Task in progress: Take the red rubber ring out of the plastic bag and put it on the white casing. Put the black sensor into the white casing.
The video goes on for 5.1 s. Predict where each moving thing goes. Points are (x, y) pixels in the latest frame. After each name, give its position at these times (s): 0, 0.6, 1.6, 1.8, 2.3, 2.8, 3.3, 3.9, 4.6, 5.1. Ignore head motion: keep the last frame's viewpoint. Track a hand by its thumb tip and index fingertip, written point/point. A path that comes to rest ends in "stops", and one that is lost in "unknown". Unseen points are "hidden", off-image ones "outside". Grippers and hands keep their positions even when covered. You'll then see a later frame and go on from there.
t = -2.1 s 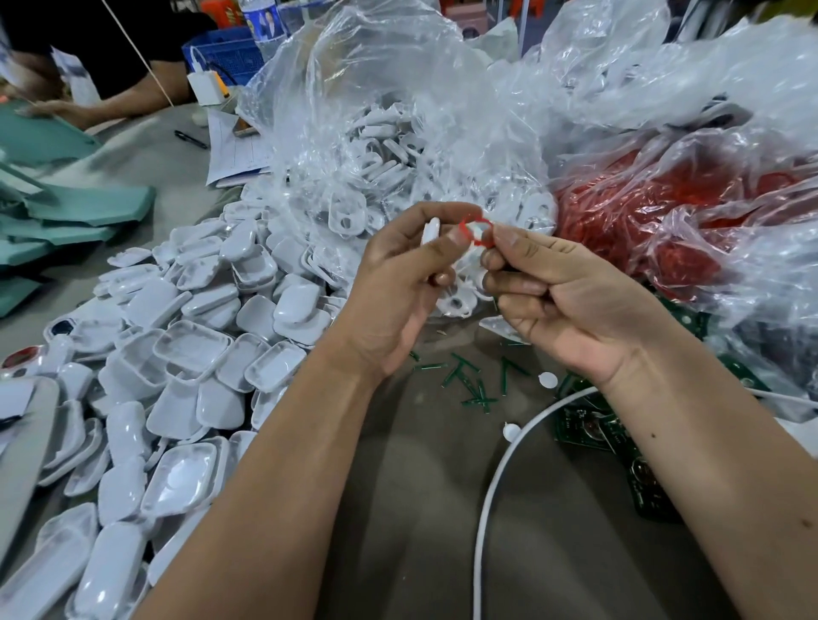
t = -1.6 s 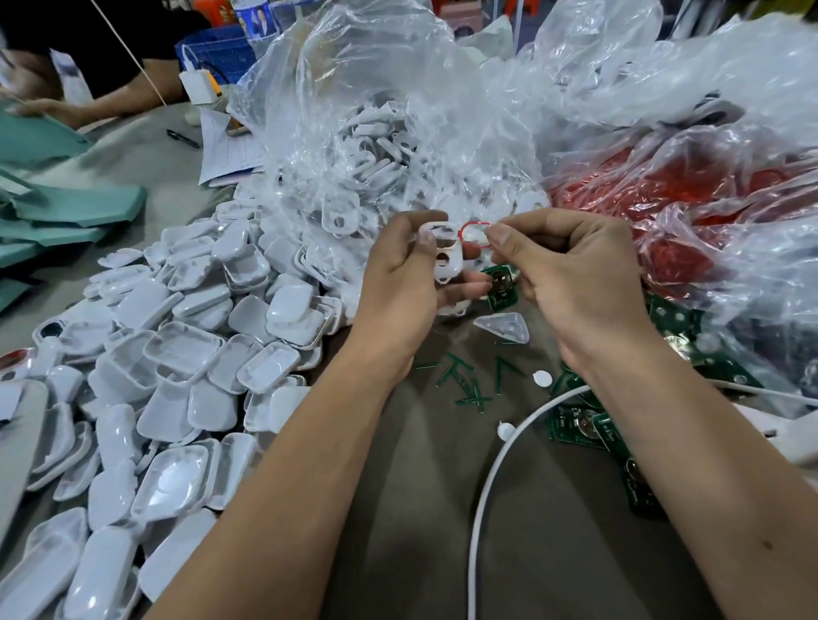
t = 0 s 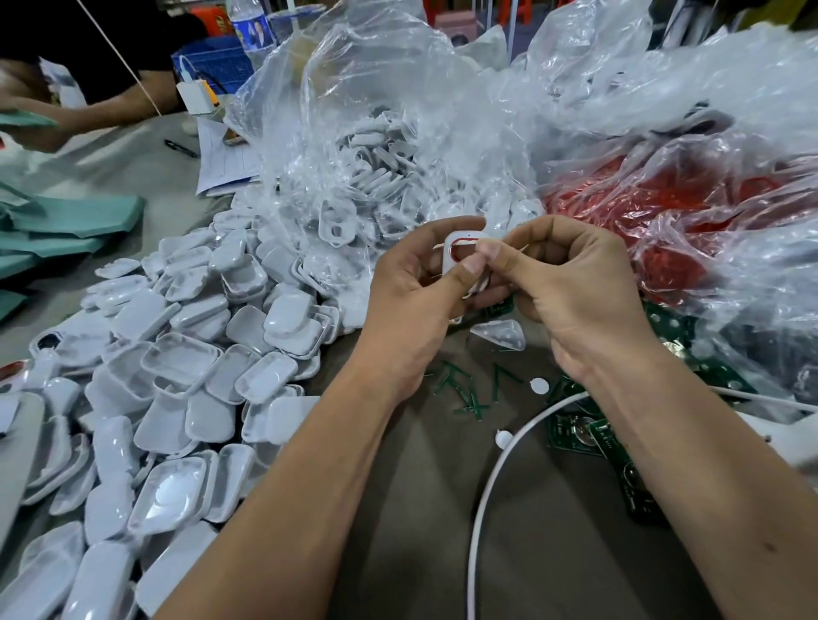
white plastic casing: (461, 256) (460, 267) (438, 266) (439, 266) (425, 264) (444, 247) (460, 264) (462, 266) (474, 238) (444, 236)
red rubber ring: (464, 251) (458, 260) (427, 252) (429, 260) (419, 259) (455, 243) (472, 264) (476, 267) hidden hidden
black oval sensor: hidden hidden (485, 253) (482, 264) (473, 257) (489, 249) (472, 264) (476, 267) hidden hidden
left hand: (478, 260)/(482, 235) (465, 276)/(482, 249) (451, 243)/(452, 245) (465, 256)/(456, 247) (459, 255)/(447, 247) (455, 251)/(445, 233) (451, 263)/(462, 247) (453, 271)/(466, 254) (472, 236)/(467, 234) (467, 240)/(452, 216)
right hand: (483, 244)/(500, 250) (471, 256)/(496, 265) (472, 262)/(479, 246) (481, 270)/(472, 256) (483, 253)/(485, 239) (498, 253)/(494, 233) (490, 261)/(476, 242) (468, 276)/(477, 245) (473, 249)/(489, 230) (475, 256)/(458, 234)

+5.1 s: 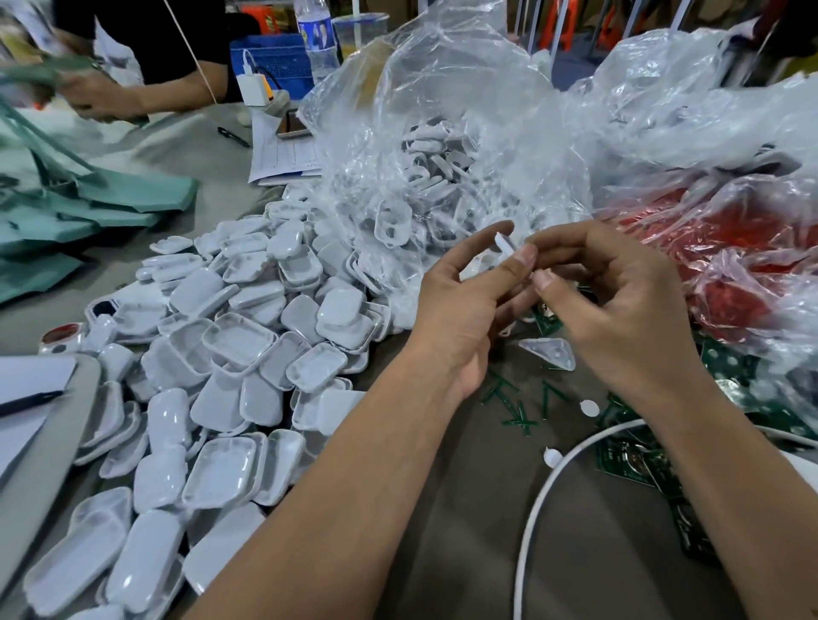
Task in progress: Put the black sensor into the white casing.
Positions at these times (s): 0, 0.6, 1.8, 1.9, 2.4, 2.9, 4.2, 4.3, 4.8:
white plastic casing: (507, 248) (511, 260) (521, 273) (526, 278) (534, 284) (538, 288) (539, 295) (541, 295) (558, 275)
black oval sensor: hidden (519, 272) (511, 282) (515, 287) (521, 290) (527, 294) (527, 299) (529, 299) (551, 281)
small round white button: (589, 408) (589, 408) (564, 294) (562, 285) (555, 269) hidden hidden hidden hidden
left hand: (533, 254)/(516, 230) (513, 277)/(516, 235) (506, 283)/(519, 248) (510, 288)/(528, 257) (517, 286)/(537, 254) (526, 290)/(543, 258) (518, 299)/(547, 272) (523, 297)/(549, 271) (529, 262)/(556, 256)
right hand: (540, 271)/(528, 247) (575, 253)/(562, 239) (563, 288)/(574, 290) (568, 277)/(569, 273) (559, 276)/(557, 270) (556, 278)/(552, 272) (542, 292)/(550, 288) (544, 295)/(551, 294) (569, 266)/(570, 258)

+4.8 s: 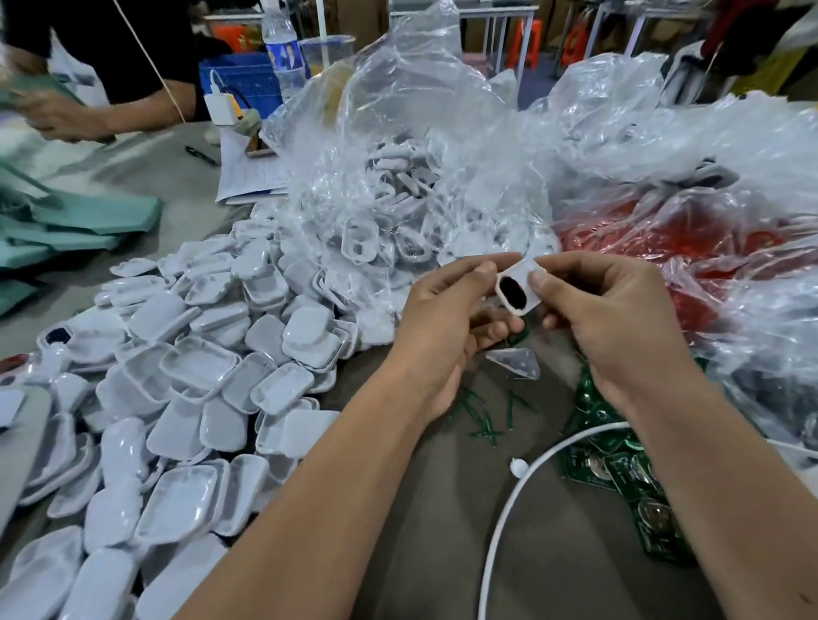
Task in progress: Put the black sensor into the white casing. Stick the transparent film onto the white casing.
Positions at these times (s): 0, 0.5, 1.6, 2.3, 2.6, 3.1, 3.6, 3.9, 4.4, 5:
white plastic casing: (519, 286) (518, 278) (485, 258) (475, 260) (473, 261) (478, 263) stops
black oval sensor: (513, 293) (518, 287) (485, 261) (477, 267) (478, 266) (481, 268) (484, 265) (483, 264) (481, 265) (488, 271)
transparent film cover: hidden hidden hidden hidden hidden hidden hidden hidden (524, 200) (518, 242)
left hand: (490, 275)/(515, 268) (503, 265)/(532, 259) (473, 247)/(490, 235) (455, 253)/(478, 240) (457, 252)/(478, 240) (462, 254)/(481, 242) (467, 251)/(479, 235) (466, 252)/(477, 235) (470, 254)/(471, 234) (474, 259)/(479, 234)
right hand: (528, 278)/(529, 270) (509, 263)/(524, 249) (568, 184)/(573, 185) (541, 205)/(551, 199) (540, 204)/(570, 180) (604, 169)/(602, 155) (583, 97)/(599, 99) (615, 137)/(641, 122) (511, 200)/(527, 186) (519, 253)/(525, 234)

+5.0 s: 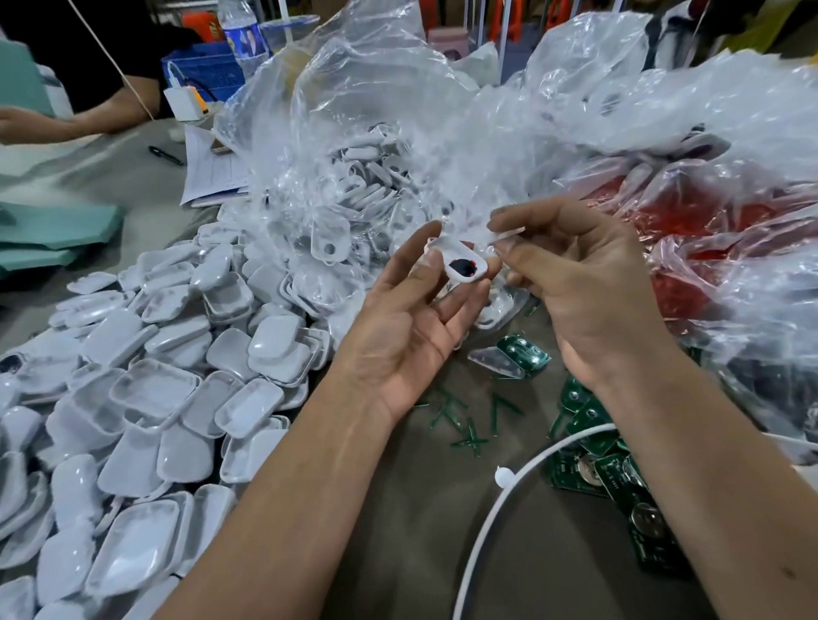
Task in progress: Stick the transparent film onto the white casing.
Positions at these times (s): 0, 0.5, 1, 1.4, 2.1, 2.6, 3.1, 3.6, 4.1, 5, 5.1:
white plastic casing: (458, 260) (452, 251) (471, 260) (481, 271) (478, 266) (475, 267) (476, 267) (479, 266) (468, 255) (467, 249) (480, 255)
black oval sensor: (463, 267) (464, 256) (483, 259) (493, 271) (488, 264) (486, 267) (490, 267) (491, 267) (487, 262) (480, 253) (493, 257)
transparent film cover: (492, 235) (516, 218) (505, 220) (483, 256) (480, 260) (475, 265) (476, 266) (479, 266) (468, 253) (468, 249) (481, 255)
left hand: (446, 256)/(451, 227) (458, 264)/(457, 218) (484, 295)/(468, 243) (496, 303)/(468, 254) (495, 302)/(468, 251) (493, 304)/(470, 253) (493, 300)/(473, 249) (490, 302)/(475, 247) (465, 254)/(480, 225) (463, 269)/(462, 219) (475, 279)/(470, 225)
right hand: (494, 247)/(498, 226) (509, 229)/(521, 194) (516, 218)/(528, 214) (498, 228)/(511, 224) (496, 229)/(513, 239) (489, 234)/(498, 249) (484, 246)/(515, 250) (489, 266)/(504, 248) (475, 255)/(483, 241) (508, 253)/(510, 250) (496, 296)/(502, 242)

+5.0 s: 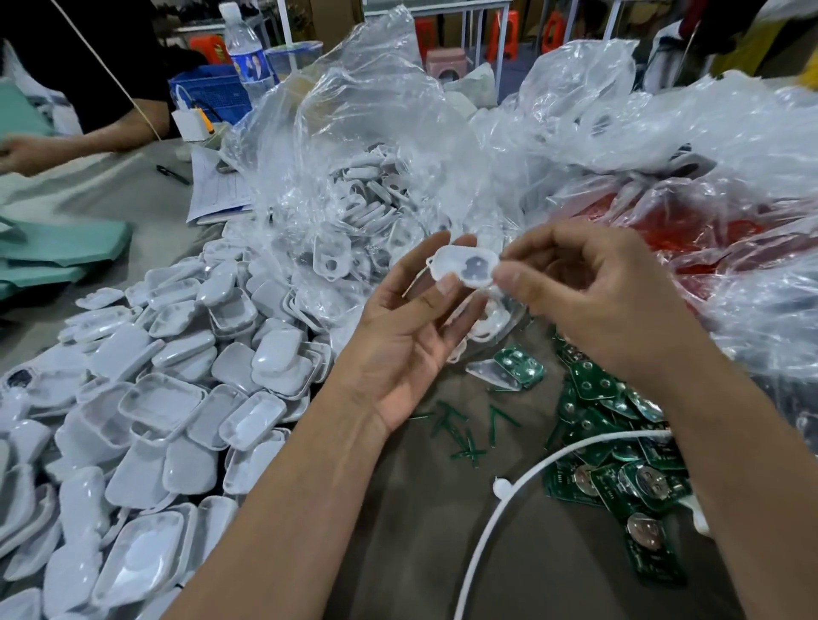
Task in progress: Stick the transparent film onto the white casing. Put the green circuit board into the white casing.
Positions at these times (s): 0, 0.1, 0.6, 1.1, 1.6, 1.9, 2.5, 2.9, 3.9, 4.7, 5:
white plastic casing: (463, 265) (475, 271) (546, 240) (536, 266) (489, 371) (489, 371) (487, 367) (485, 369) stops
black oval sensor: (476, 268) (488, 272) (559, 246) (546, 270) (499, 369) (499, 369) (494, 360) (496, 365) (498, 370) hidden hidden
transparent film cover: (464, 265) (476, 271) (548, 240) (536, 266) (490, 371) (490, 371) (487, 365) (487, 369) stops
green circuit board: (519, 367) (519, 367) (519, 367) (459, 297) (447, 283) (449, 358) (445, 369) (443, 376) (457, 314) stops
translucent plastic film piece: (492, 375) (492, 375) (472, 349) (452, 324) (433, 309) hidden hidden hidden (400, 372) stops
left hand: (460, 284)/(458, 236) (471, 294)/(466, 242) (529, 342)/(517, 301) (437, 281)/(449, 309) (419, 262)/(439, 287) (450, 292)/(449, 302) (473, 418)/(444, 375) (451, 385)/(430, 371) (471, 320)/(450, 321) (468, 308)/(459, 313) (467, 306)/(463, 310)
right hand: (502, 269)/(504, 265) (491, 310)/(496, 258) (534, 257)/(554, 234) (524, 281)/(543, 261) (480, 312)/(487, 286) (493, 298)/(494, 298) (479, 374)/(468, 322) (486, 399)/(479, 338) (478, 284)/(486, 306) (479, 272)/(489, 323) (477, 272)/(477, 322)

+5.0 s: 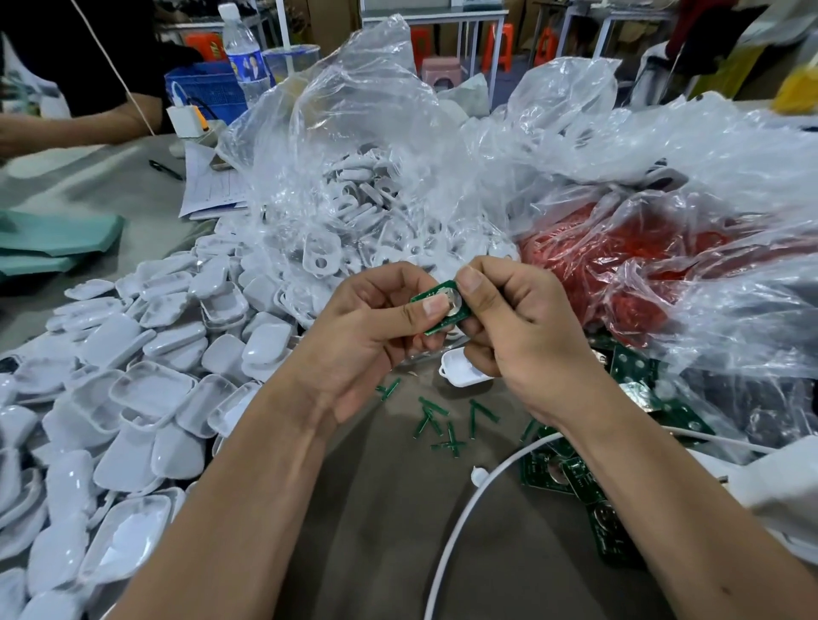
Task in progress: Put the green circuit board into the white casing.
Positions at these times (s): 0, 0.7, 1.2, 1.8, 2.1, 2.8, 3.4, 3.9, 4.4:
white plastic casing: (464, 367) (464, 367) (473, 363) (472, 333) (469, 319) (463, 285) (461, 289) (456, 295) (451, 292)
black oval sensor: hidden hidden (479, 362) (479, 333) (477, 320) (470, 281) (474, 289) (468, 290) (463, 292)
transparent film cover: (464, 367) (464, 367) (475, 363) (474, 333) (470, 319) (464, 285) (462, 289) (456, 292) (450, 292)
green circuit board: (442, 308) (422, 276) (495, 268) (503, 275) (513, 273) (518, 256) (505, 363) stops
left hand: (449, 303)/(446, 307) (416, 278)/(391, 275) (469, 351)/(435, 332) (470, 358)/(457, 335) (469, 343)/(461, 314) (470, 313)/(445, 275) (459, 319)/(451, 270) (463, 293)/(456, 265) (467, 319)/(465, 273)
right hand: (460, 272)/(459, 319) (428, 329)/(437, 349) (506, 266)/(507, 262) (515, 269)/(526, 271) (523, 257)/(534, 270) (536, 242)/(541, 255) (476, 279)/(478, 283) (477, 284)/(469, 289) (478, 282)/(482, 275)

